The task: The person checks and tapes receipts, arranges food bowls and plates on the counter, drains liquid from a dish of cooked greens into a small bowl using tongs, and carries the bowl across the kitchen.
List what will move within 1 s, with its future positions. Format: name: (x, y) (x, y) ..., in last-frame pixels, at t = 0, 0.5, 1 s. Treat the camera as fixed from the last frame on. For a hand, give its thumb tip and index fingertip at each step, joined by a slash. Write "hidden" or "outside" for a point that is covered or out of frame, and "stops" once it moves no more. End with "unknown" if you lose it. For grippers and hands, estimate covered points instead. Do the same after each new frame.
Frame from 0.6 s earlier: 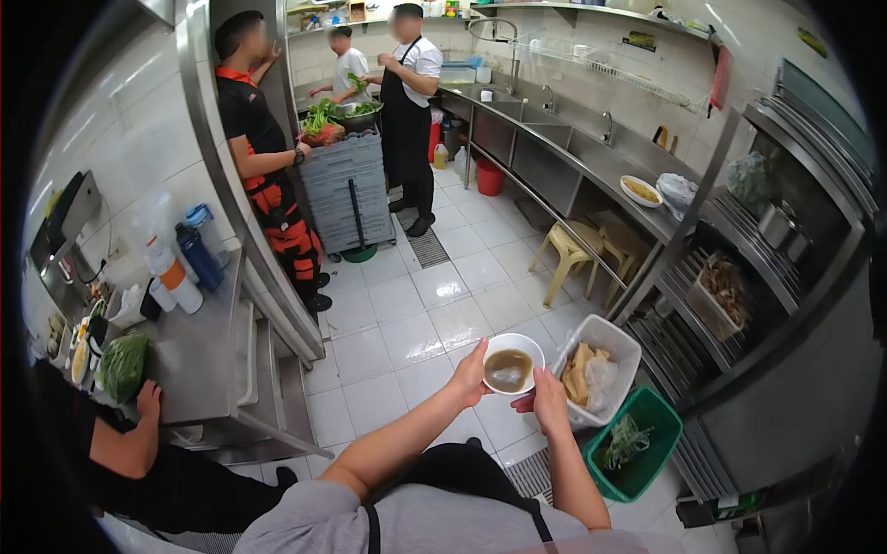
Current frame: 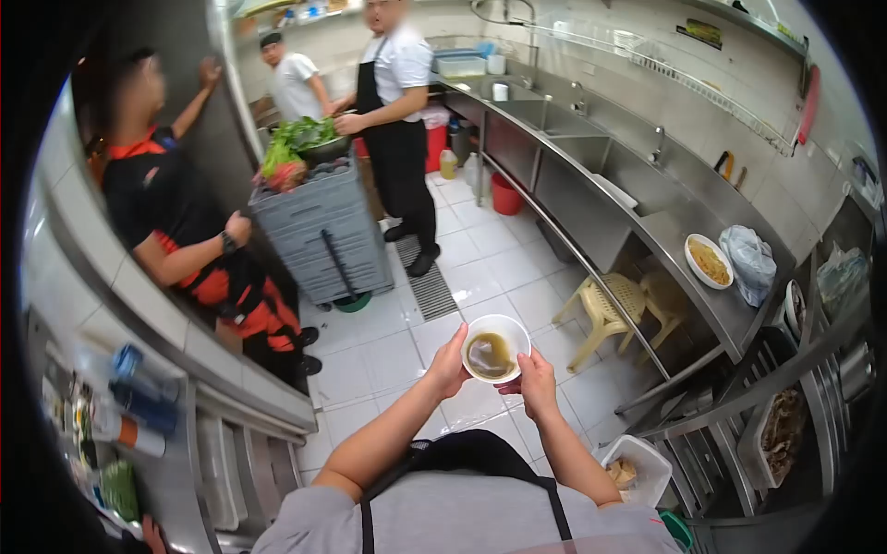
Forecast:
small white bowl of broth: (495, 348) (553, 225) (535, 156)
left hand: (462, 319)/(485, 326) (640, 221)/(658, 217) (448, 156)/(447, 159)
right hand: (521, 350)/(511, 342) (570, 233)/(564, 238) (545, 154)/(541, 157)

